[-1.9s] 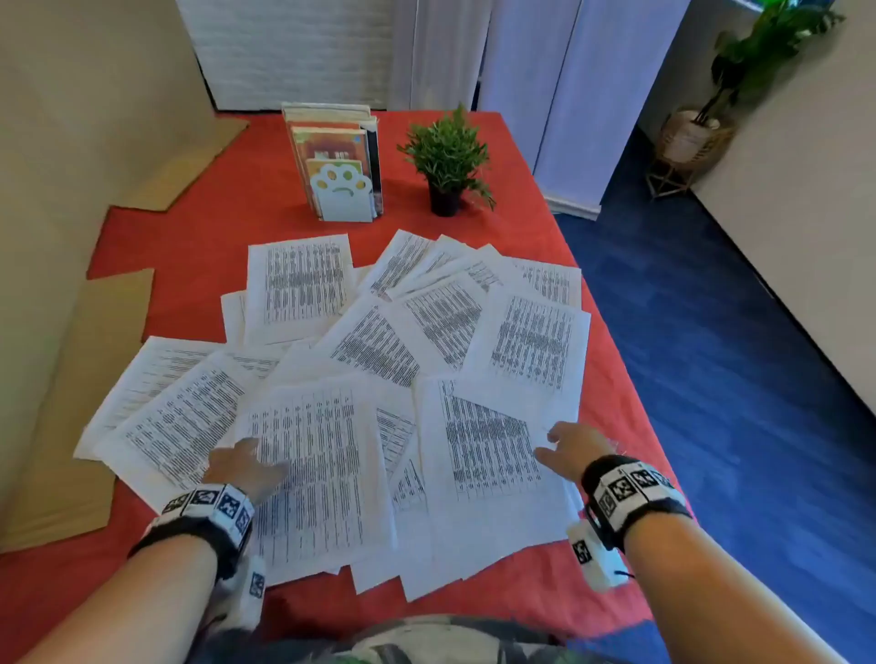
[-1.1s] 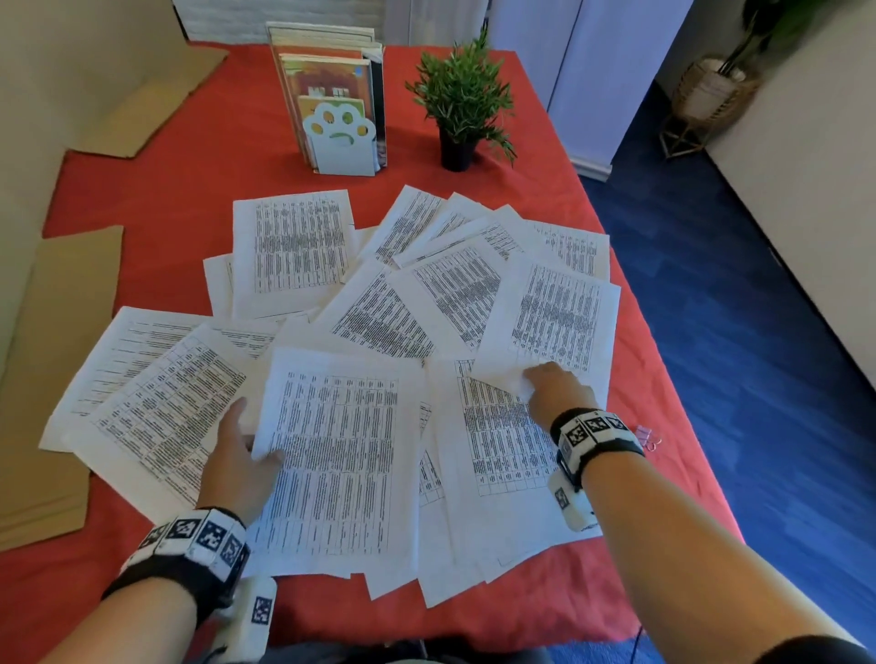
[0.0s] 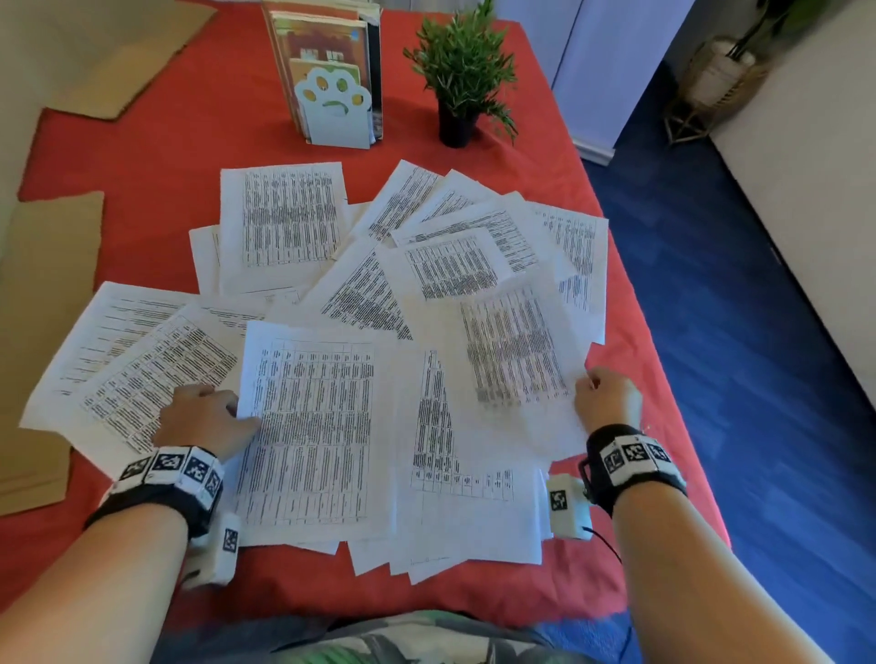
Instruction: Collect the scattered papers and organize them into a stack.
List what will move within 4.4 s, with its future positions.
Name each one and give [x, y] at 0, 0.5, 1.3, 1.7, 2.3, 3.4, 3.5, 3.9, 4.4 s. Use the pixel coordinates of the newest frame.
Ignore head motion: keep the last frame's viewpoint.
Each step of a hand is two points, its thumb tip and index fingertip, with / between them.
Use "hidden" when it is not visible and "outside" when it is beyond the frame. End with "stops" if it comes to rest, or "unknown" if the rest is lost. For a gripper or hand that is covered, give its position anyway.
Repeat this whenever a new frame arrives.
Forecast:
stack of printed papers: [318, 431] [349, 438] [381, 434] [375, 427] [342, 345] [348, 334] [342, 312] [322, 255] [366, 267]
printed paper sheet: [509, 359] [465, 404] [410, 401] [383, 396] [352, 320] [360, 299] [354, 277] [324, 231] hidden
left hand: [262, 423]/[240, 429] [302, 428]/[278, 400] [298, 428]/[289, 422] [331, 426]/[313, 402] [275, 352]/[261, 332] [288, 326]/[283, 317] [274, 318]/[273, 306] [255, 280]/[251, 263] [287, 310]/[290, 278]
right hand: [589, 387]/[581, 389] [521, 441]/[535, 417] [466, 431]/[495, 373] [448, 410]/[453, 386] [500, 335]/[518, 316] [513, 282]/[508, 281] [535, 280]/[531, 283] [546, 268]/[544, 274] [450, 301]/[457, 309]

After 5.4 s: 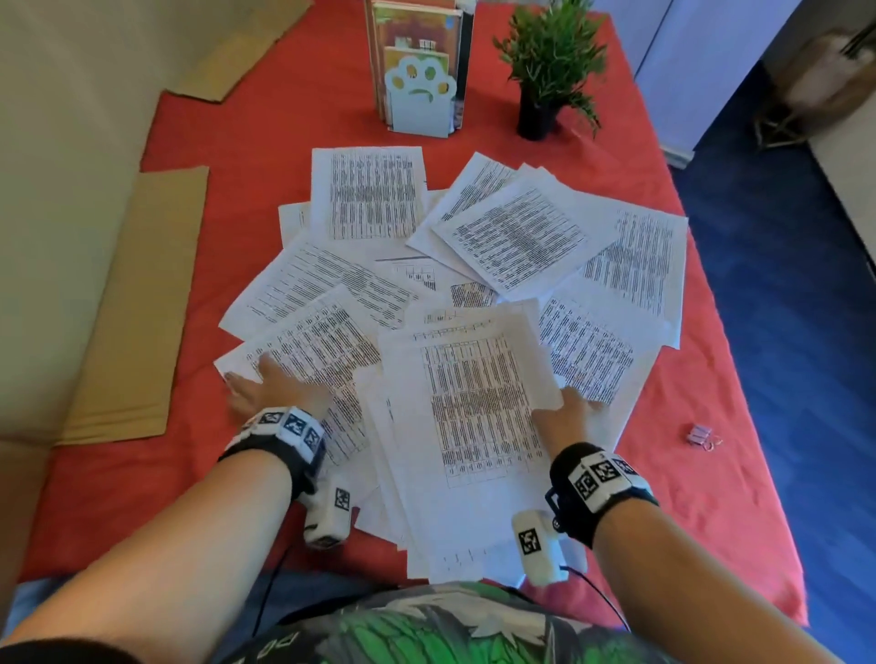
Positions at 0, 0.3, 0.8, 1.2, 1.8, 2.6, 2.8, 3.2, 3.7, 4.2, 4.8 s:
stack of printed papers: [465, 431] [455, 428] [445, 425] [434, 402] [371, 339] [364, 336] [398, 385] [407, 412] [418, 406] [466, 380] [502, 366]
left hand: [321, 395]/[265, 355] [329, 393]/[249, 354] [309, 374]/[259, 334] [387, 403]/[363, 371] [317, 343]/[292, 355] [304, 353]/[286, 344] [312, 371]/[304, 358] [313, 383]/[305, 367] [369, 398]/[352, 383] [348, 343]/[326, 341] [319, 375]/[309, 351]
right hand: [539, 419]/[546, 405] [531, 408]/[536, 400] [519, 407]/[524, 395] [505, 376]/[507, 367] [620, 391]/[611, 365] [546, 380]/[564, 349] [523, 409]/[527, 414] [508, 401]/[522, 373] [464, 389]/[481, 362] [520, 355]/[525, 324] [573, 351]/[571, 328]

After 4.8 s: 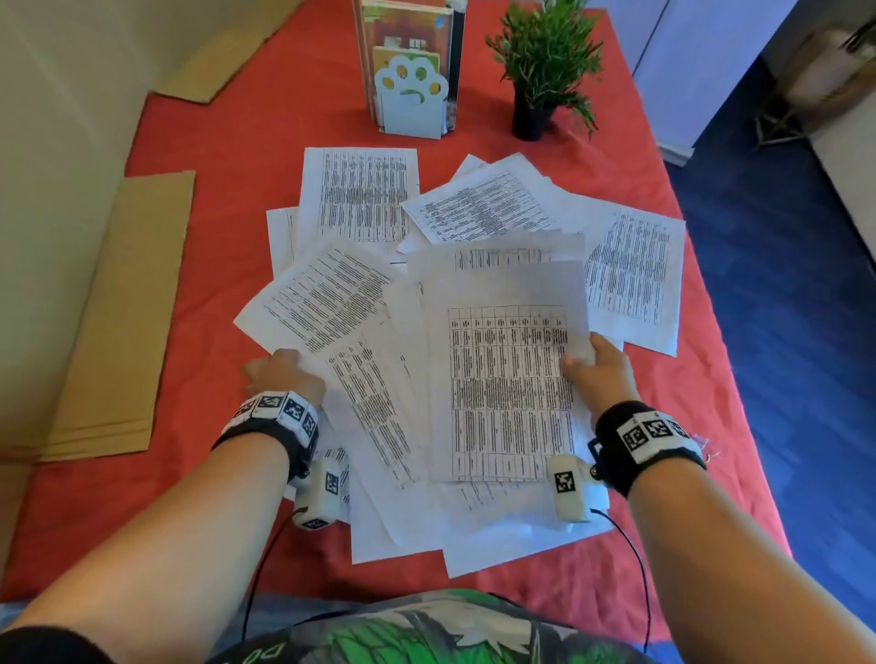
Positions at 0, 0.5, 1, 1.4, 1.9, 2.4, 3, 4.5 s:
stack of printed papers: [493, 376] [446, 414] [438, 412] [430, 424] [436, 420] [419, 406] [402, 389] [381, 369]
left hand: [307, 386]/[297, 361] [319, 371]/[275, 323] [318, 358]/[272, 322] [348, 381]/[295, 354] [372, 378]/[328, 355] [355, 395]/[315, 355] [354, 391]/[317, 360] [345, 382]/[338, 384]
right hand: [566, 361]/[564, 338] [499, 397]/[508, 374] [513, 366]/[522, 361] [513, 390]/[513, 364] [512, 392]/[507, 379] [544, 379]/[536, 380] [517, 351]/[510, 351] [466, 385]/[452, 350]

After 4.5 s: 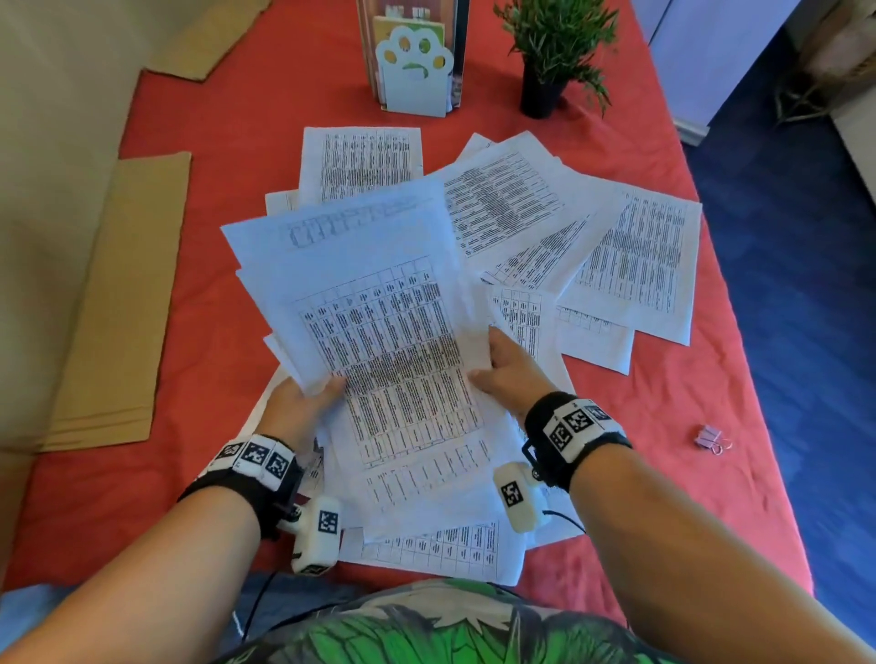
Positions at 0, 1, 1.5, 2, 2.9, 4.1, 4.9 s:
stack of printed papers: [383, 359] [399, 387] [449, 398] [446, 406] [451, 298] [464, 293] [478, 311]
left hand: [346, 372]/[340, 375] [351, 370]/[338, 367] [403, 386]/[392, 369] [402, 389]/[389, 349] [390, 313]/[344, 265] [393, 287]/[373, 255] [411, 343]/[390, 277]
right hand: [471, 375]/[457, 340] [567, 326]/[566, 303] [532, 377]/[537, 368] [509, 385]/[525, 348] [525, 339]/[559, 271] [557, 291]/[634, 203] [573, 322]/[629, 253]

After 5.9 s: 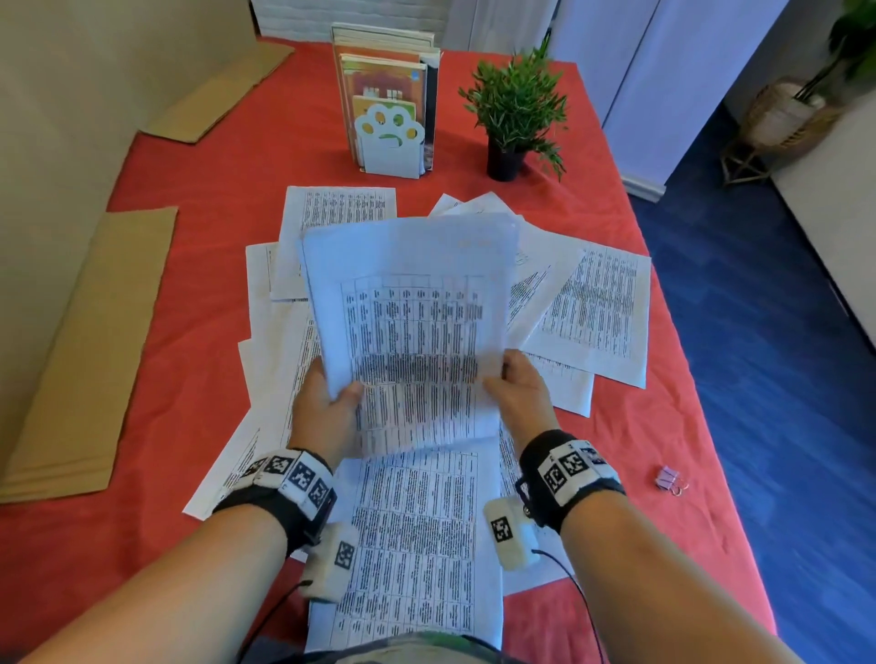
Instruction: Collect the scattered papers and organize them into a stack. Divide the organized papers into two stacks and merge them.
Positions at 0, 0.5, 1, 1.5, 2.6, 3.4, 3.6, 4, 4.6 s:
stack of printed papers: [413, 338] [355, 376] [342, 360] [337, 362] [428, 350] [610, 371] stops
second stack of printed papers: [411, 541] [411, 541] [411, 541] [411, 541] [411, 541] [411, 541] [413, 522] [402, 530] [426, 501]
left hand: [358, 379]/[350, 357] [311, 408]/[300, 396] [302, 401]/[290, 381] [296, 405]/[284, 381] [383, 379]/[367, 363] [294, 455]/[268, 412] [297, 459]/[253, 423] [316, 465]/[246, 414] [254, 425]/[240, 429]
right hand: [481, 385]/[478, 364] [622, 355]/[659, 330] [556, 351]/[572, 302] [553, 354]/[587, 325] [498, 339]/[496, 330] [543, 375]/[535, 385] [458, 463]/[493, 461] [436, 487]/[473, 441] [474, 433]/[475, 425]

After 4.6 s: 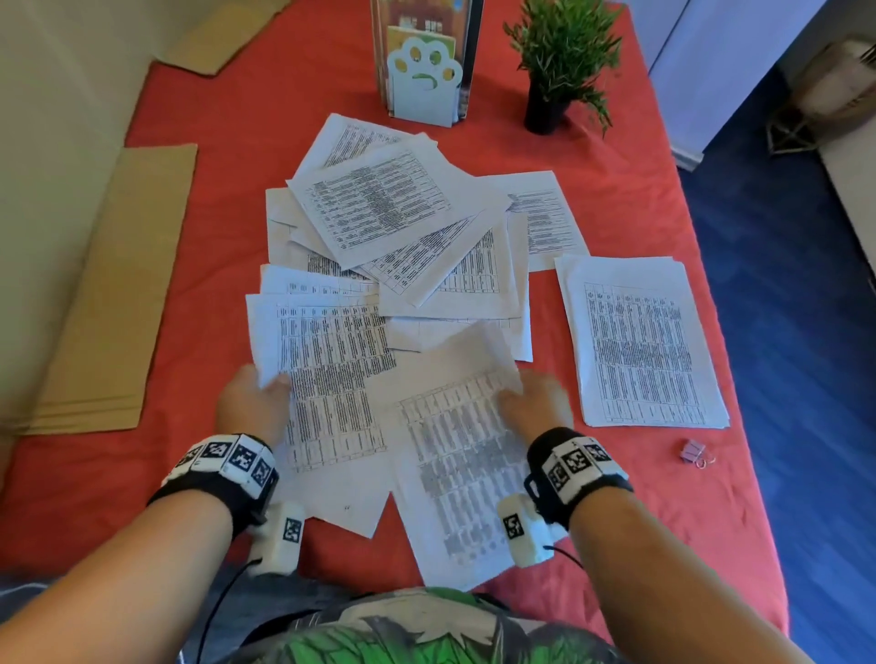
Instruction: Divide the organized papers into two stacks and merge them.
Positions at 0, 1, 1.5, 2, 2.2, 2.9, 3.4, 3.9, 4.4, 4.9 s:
second stack of printed papers: [452, 459] [408, 367] [382, 286] [358, 288] [363, 324] [368, 305] [454, 333] [437, 327] [403, 317] [407, 313]
left hand: [282, 374]/[267, 377] [282, 336]/[274, 318] [329, 270]/[323, 278] [305, 280]/[291, 292] [308, 309]/[301, 320] [310, 295]/[305, 297] [301, 292]/[285, 255] [327, 321]/[315, 325] [318, 291]/[308, 296] [325, 302]/[326, 315]
right hand: [502, 396]/[502, 388] [488, 321]/[491, 318] [520, 282]/[527, 262] [500, 299]/[484, 256] [500, 322]/[472, 276] [422, 314]/[461, 276] [502, 349]/[510, 338] [481, 332]/[507, 331] [462, 323]/[461, 309] [469, 328]/[494, 292]

